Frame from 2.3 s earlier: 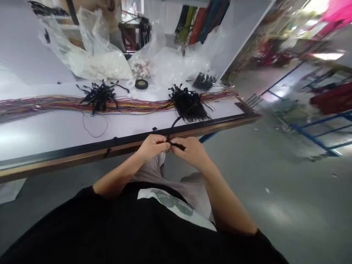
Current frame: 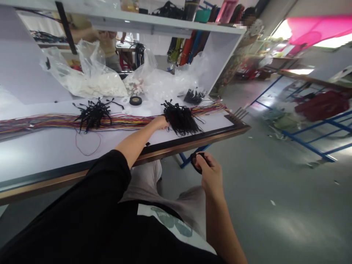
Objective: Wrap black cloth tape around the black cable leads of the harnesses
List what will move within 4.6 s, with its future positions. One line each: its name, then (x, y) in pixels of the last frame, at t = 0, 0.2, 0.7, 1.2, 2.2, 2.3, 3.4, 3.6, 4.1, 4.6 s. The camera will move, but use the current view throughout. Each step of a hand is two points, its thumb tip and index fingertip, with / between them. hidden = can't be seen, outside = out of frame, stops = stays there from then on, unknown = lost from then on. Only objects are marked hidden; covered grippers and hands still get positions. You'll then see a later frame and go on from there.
black cloth tape roll: (199, 161) (193, 160) (194, 161) (181, 153) (178, 158) (176, 157) (173, 159) (168, 140) (170, 180) (168, 143)
black cable lead with connector: hidden (162, 115) (158, 94) (172, 136) (170, 155) (170, 155) (174, 156) (170, 151) (180, 154) (174, 153)
left hand: (169, 125)/(167, 127) (164, 120)/(159, 117) (158, 96)/(159, 99) (169, 139)/(170, 136) (169, 156)/(171, 158) (168, 155)/(170, 159) (169, 160)/(170, 156) (166, 154)/(167, 156) (169, 201)/(174, 163) (168, 155)/(169, 151)
right hand: (197, 155)/(194, 156) (193, 153)/(191, 154) (192, 155)/(189, 155) (182, 151)/(181, 140) (173, 158)/(175, 151) (173, 159)/(172, 150) (174, 158)/(172, 158) (172, 151)/(171, 151) (178, 150)/(178, 154) (173, 152)/(173, 154)

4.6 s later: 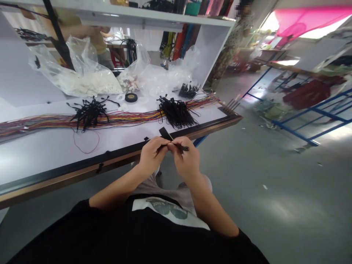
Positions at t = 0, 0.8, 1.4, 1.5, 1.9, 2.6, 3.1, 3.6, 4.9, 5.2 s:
black cloth tape roll: (166, 135) (167, 140) (158, 142) (166, 163) (166, 137) (164, 160) (170, 141) (159, 145) (173, 166) (171, 148)
black cable lead with connector: (172, 144) (180, 147) (180, 147) (180, 148) (180, 152) (185, 148) (183, 151) (190, 148) (196, 149) (198, 151)
left hand: (167, 146)/(167, 143) (166, 147)/(165, 150) (168, 156)/(166, 146) (169, 184)/(171, 152) (165, 149)/(164, 153) (167, 182)/(168, 149) (168, 151)/(166, 151) (168, 157)/(167, 148) (178, 186)/(175, 157) (172, 152)/(167, 150)
right hand: (171, 143)/(171, 145) (174, 145)/(177, 150) (177, 142)/(181, 149) (175, 143)/(181, 150) (168, 147)/(172, 148) (176, 141)/(180, 151) (172, 147)/(175, 151) (178, 143)/(181, 150) (178, 144)/(182, 152) (178, 146)/(180, 154)

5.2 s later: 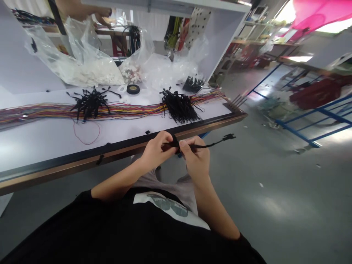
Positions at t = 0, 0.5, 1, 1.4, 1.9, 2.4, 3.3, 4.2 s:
black cloth tape roll: (174, 142) (165, 136) (170, 160) (173, 135) (164, 136) (174, 154) hidden (211, 121)
black cable lead with connector: (202, 146) (191, 157) (201, 152) (201, 157) (205, 160) (199, 150) (154, 129) (194, 116)
left hand: (174, 147)/(170, 144) (172, 138)/(175, 143) (178, 158)/(174, 151) (170, 147)/(169, 149) (175, 145)/(171, 140) (172, 151)/(171, 151) (164, 140)/(162, 144) unknown
right hand: (182, 140)/(184, 149) (173, 147)/(173, 152) (178, 144)/(181, 151) (174, 145)/(176, 148) (177, 144)/(178, 152) (173, 144)/(178, 153) (167, 142)/(167, 146) (201, 123)/(196, 124)

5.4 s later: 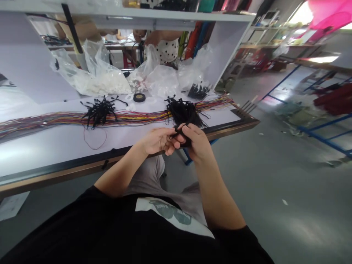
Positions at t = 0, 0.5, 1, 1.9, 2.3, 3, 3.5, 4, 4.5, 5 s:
black cloth tape roll: (184, 136) (168, 137) (170, 135) (166, 141) (168, 156) (176, 150) (176, 152) (175, 140) (174, 152) (176, 141)
black cable lead with connector: (174, 135) (163, 136) (120, 115) hidden hidden hidden hidden hidden hidden hidden
black cable lead with connector: hidden hidden hidden (156, 118) (163, 130) (169, 150) (169, 151) (168, 158) (173, 153) (173, 150)
left hand: (175, 129)/(180, 140) (164, 138)/(164, 144) (123, 126)/(121, 132) (154, 115)/(156, 117) (164, 130)/(164, 135) (166, 149)/(172, 149) (170, 152)/(170, 154) (172, 157)/(167, 159) (172, 156)/(171, 155) (171, 149)/(169, 146)
right hand: (181, 126)/(179, 130) (165, 127)/(166, 133) (164, 130)/(163, 131) (159, 140)/(160, 136) (163, 155)/(163, 148) (175, 153)/(179, 144) (175, 154)/(173, 146) (176, 154)/(171, 151) (179, 150)/(177, 148) (177, 148)/(177, 150)

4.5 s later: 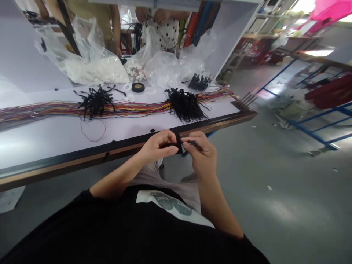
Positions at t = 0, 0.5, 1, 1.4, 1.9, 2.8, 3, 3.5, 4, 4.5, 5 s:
black cloth tape roll: (178, 143) (180, 132) (171, 161) (173, 148) (165, 135) (179, 162) (173, 141) (161, 133) (173, 146) (163, 134) (176, 152)
black cable lead with connector: (177, 144) (177, 142) (179, 144) (177, 144) (176, 146) (183, 145) (181, 145) (177, 146) (181, 148) (182, 148) (191, 144)
left hand: (177, 147)/(175, 146) (175, 140)/(172, 137) (169, 183)/(177, 149) (173, 143)/(174, 146) (166, 130)/(169, 134) (173, 180)/(176, 153) (174, 146)/(172, 145) (170, 138)/(170, 138) (172, 151)/(169, 146) (173, 144)/(168, 138) (171, 174)/(175, 147)
right hand: (183, 141)/(181, 140) (181, 139)/(181, 141) (182, 141)/(182, 146) (177, 143)/(178, 145) (177, 144)/(179, 148) (182, 143)/(185, 149) (180, 144)/(182, 148) (174, 143)/(176, 146) (176, 143)/(180, 148) (175, 144)/(176, 147) (180, 140)/(183, 145)

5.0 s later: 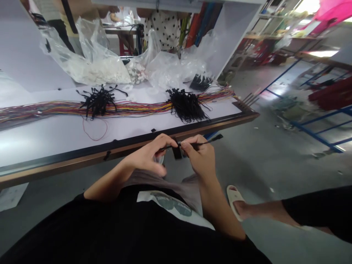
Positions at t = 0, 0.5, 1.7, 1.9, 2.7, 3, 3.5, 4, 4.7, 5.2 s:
black cloth tape roll: (177, 151) (172, 128) (162, 135) (161, 136) (171, 132) (163, 135) (169, 156) (174, 146) (174, 143) (174, 143)
black cable lead with connector: (191, 144) (190, 143) (190, 151) (198, 148) (202, 153) (199, 155) (203, 145) (195, 132) (168, 126) (171, 129)
left hand: (172, 173)/(176, 147) (173, 141)/(169, 136) (171, 138)/(169, 141) (166, 141)/(169, 143) (170, 146)/(170, 141) (172, 136)/(170, 142) (175, 155)/(171, 149) (170, 142)/(168, 145) (170, 139)/(165, 144) (170, 143)/(166, 147)
right hand: (181, 140)/(184, 145) (178, 141)/(179, 142) (173, 144)/(175, 145) (176, 141)/(178, 145) (177, 142)/(178, 145) (174, 144)/(175, 149) (177, 141)/(182, 148) (173, 140)/(173, 142) (170, 145)/(166, 136) (170, 144)/(169, 138)

